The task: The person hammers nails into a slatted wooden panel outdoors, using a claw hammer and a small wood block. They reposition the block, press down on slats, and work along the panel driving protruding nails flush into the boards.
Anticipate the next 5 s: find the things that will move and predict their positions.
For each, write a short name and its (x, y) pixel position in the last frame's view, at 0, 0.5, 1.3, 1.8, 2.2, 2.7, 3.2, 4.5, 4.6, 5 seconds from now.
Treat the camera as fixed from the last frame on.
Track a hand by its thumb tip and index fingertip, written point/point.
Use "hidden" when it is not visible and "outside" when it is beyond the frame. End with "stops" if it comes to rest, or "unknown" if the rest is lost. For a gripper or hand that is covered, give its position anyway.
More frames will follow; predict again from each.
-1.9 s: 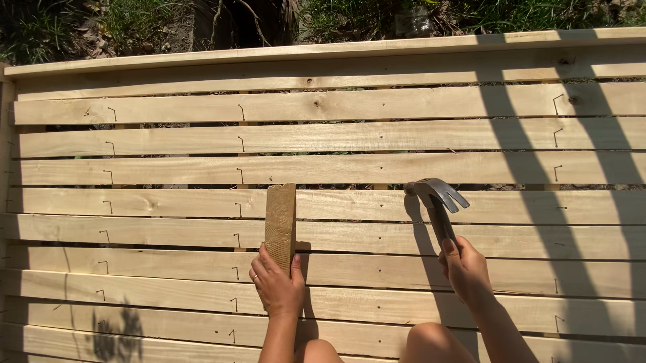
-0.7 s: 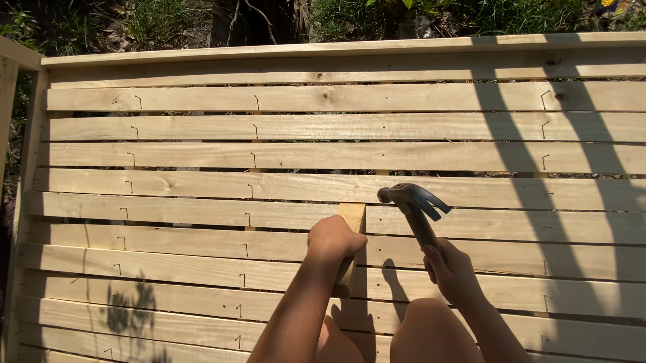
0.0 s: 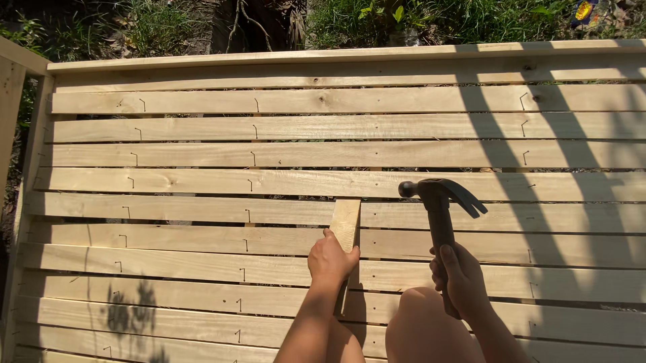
claw hammer with wooden handle: (441, 227) (432, 231) (389, 279) (437, 213) (401, 209) (402, 203) (401, 196) (403, 208) (406, 198) (404, 216)
small wood block: (344, 240) (342, 231) (355, 212) (350, 214) (348, 220) (360, 216) (350, 211) (301, 193) (293, 191) (291, 197)
left hand: (358, 248)/(329, 238) (331, 226)/(341, 234) (339, 202)/(344, 207) (338, 203)/(360, 210) (335, 213)/(359, 212) (343, 203)/(362, 208) (335, 200)/(354, 203) (311, 225)/(293, 194) (310, 220)/(288, 194) (352, 210)/(344, 189)
right hand: (439, 245)/(426, 251) (437, 259)/(436, 268) (405, 305)/(408, 286) (439, 240)/(437, 249) (407, 223)/(417, 230) (409, 222)/(418, 233) (408, 215)/(417, 227) (410, 221)/(422, 229) (419, 218)/(418, 223) (406, 231)/(418, 237)

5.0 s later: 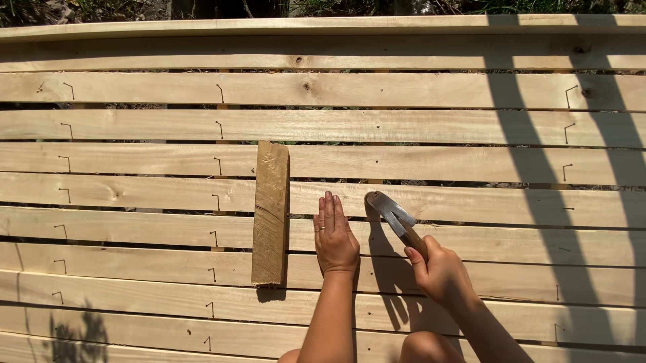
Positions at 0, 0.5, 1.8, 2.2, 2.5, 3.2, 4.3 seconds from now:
claw hammer with wooden handle: (408, 234) (484, 179) (487, 178) (487, 178) (483, 173) (436, 253) (446, 315)
small wood block: (271, 214) (271, 214) (271, 214) (270, 208) (291, 247) (337, 289) (347, 286)
left hand: (345, 220)/(335, 195) (364, 208)/(349, 181) (350, 207)/(342, 181) (297, 214)/(246, 203) (309, 258)/(276, 245) (340, 300)/(324, 291) (350, 277)/(342, 271)
right hand: (409, 251)/(423, 256) (472, 193)/(498, 190) (391, 185)/(397, 168) (388, 183)/(394, 165) (441, 185)/(455, 161) (441, 255)/(437, 280) (422, 329)/(432, 341)

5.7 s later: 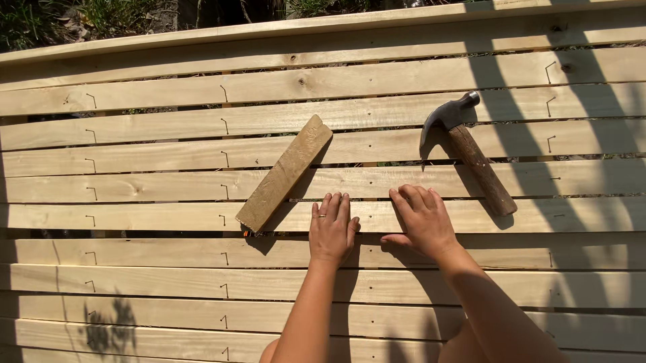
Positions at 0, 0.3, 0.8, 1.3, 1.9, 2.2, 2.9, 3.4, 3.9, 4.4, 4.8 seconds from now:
claw hammer with wooden handle: (470, 153) (470, 153) (470, 153) (470, 153) (415, 251) (438, 257) (424, 235) (414, 216) (409, 213) (403, 175) (416, 126)
left hand: (355, 216)/(346, 193) (359, 217)/(345, 199) (355, 213)/(347, 198) (354, 211)/(348, 192) (354, 207)/(346, 177) (355, 207)/(347, 177) (348, 203)/(341, 174) (349, 205)/(342, 175) stops
right hand: (388, 239)/(398, 190) (388, 241)/(398, 201) (384, 242)/(398, 200) (456, 174)/(494, 156) (431, 276)/(439, 276) (435, 264)/(443, 261) (432, 258)/(441, 260) (425, 227)/(433, 228) (425, 219)/(435, 220) (418, 186)/(426, 197) (417, 148)/(423, 163)

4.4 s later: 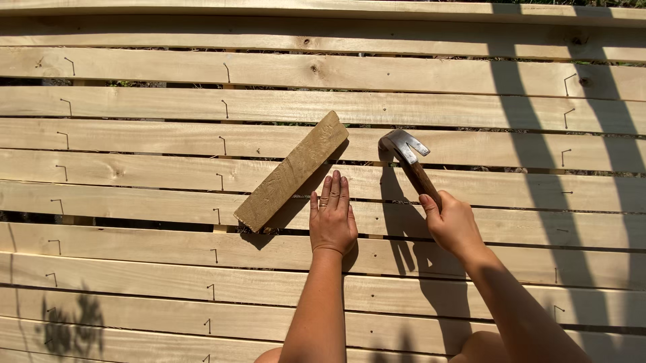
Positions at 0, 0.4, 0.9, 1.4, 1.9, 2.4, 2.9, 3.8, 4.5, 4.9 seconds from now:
claw hammer with wooden handle: (418, 176) (437, 126) (413, 136) (413, 90) (491, 162) (491, 162) (491, 162) (473, 256) (428, 215) (477, 218)
left hand: (349, 206)/(344, 174) (347, 208)/(343, 177) (347, 210)/(342, 178) (347, 211)/(343, 178) (345, 212)/(340, 179) (344, 226)/(338, 192) (347, 232)/(349, 194) (347, 216)/(338, 192) (336, 226)/(330, 189) (335, 230)/(334, 201)
right hand: (429, 189)/(434, 202) (431, 149)/(434, 166) (426, 142)/(432, 161) (423, 118)/(432, 146) (431, 212)/(446, 186) (409, 233)/(429, 202) (407, 231)/(429, 201) (448, 266)/(442, 257) (415, 230)/(424, 213) (466, 240)/(480, 237)

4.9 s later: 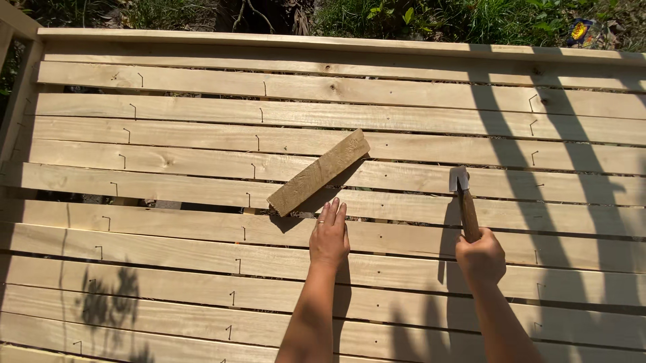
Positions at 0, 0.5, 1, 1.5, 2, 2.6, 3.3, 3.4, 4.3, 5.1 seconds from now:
claw hammer with wooden handle: (467, 211) (523, 200) stops
long pale wooden slat with a knot: (386, 175) (386, 175) (386, 175) (385, 178) (385, 176) (385, 177) (384, 178) (387, 178) (381, 190) (385, 189)
left hand: (346, 221)/(345, 196) (364, 193)/(353, 157) (368, 205)/(354, 161) (386, 192)/(357, 159) (372, 174)/(357, 159) (359, 168)/(354, 159) (351, 185)/(326, 166) (348, 184)/(326, 163) (342, 202)/(327, 181) (342, 199)/(326, 168)
right hand: (460, 234)/(472, 232) (409, 195)/(424, 159) (396, 198)/(403, 169) (392, 192)/(409, 160) (383, 193)/(403, 156) (380, 193)/(404, 164) (381, 198)/(403, 170) (389, 195)/(406, 173) (378, 209)/(387, 185) (402, 198)/(411, 184)

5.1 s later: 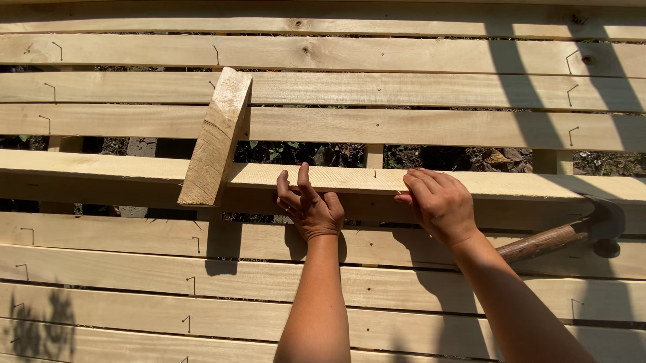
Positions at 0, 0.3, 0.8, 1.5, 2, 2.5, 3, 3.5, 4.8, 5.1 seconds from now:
claw hammer with wooden handle: (552, 239) (552, 239) (552, 239) (552, 239) (552, 239) (537, 246) (505, 225) (433, 198) (416, 182) (448, 212)
long pale wooden slat with a knot: (374, 185) (373, 183) (377, 165) stops
left hand: (324, 195)/(301, 158) (332, 207)/(320, 180) (356, 142)/(340, 150) (352, 139)/(342, 149) (383, 180)/(351, 141) (354, 205)/(332, 175) (342, 199)/(329, 169) (343, 201)/(331, 169) (358, 200)/(347, 172) (356, 201)/(346, 172)
right hand: (398, 193)/(409, 175) (399, 180)/(415, 182) (381, 153)/(412, 160) (383, 195)/(398, 145) (384, 193)/(395, 144) (494, 232)/(559, 246) (464, 233)/(481, 231) (402, 218)/(415, 208) (413, 204)/(427, 193) (424, 224)/(436, 208)

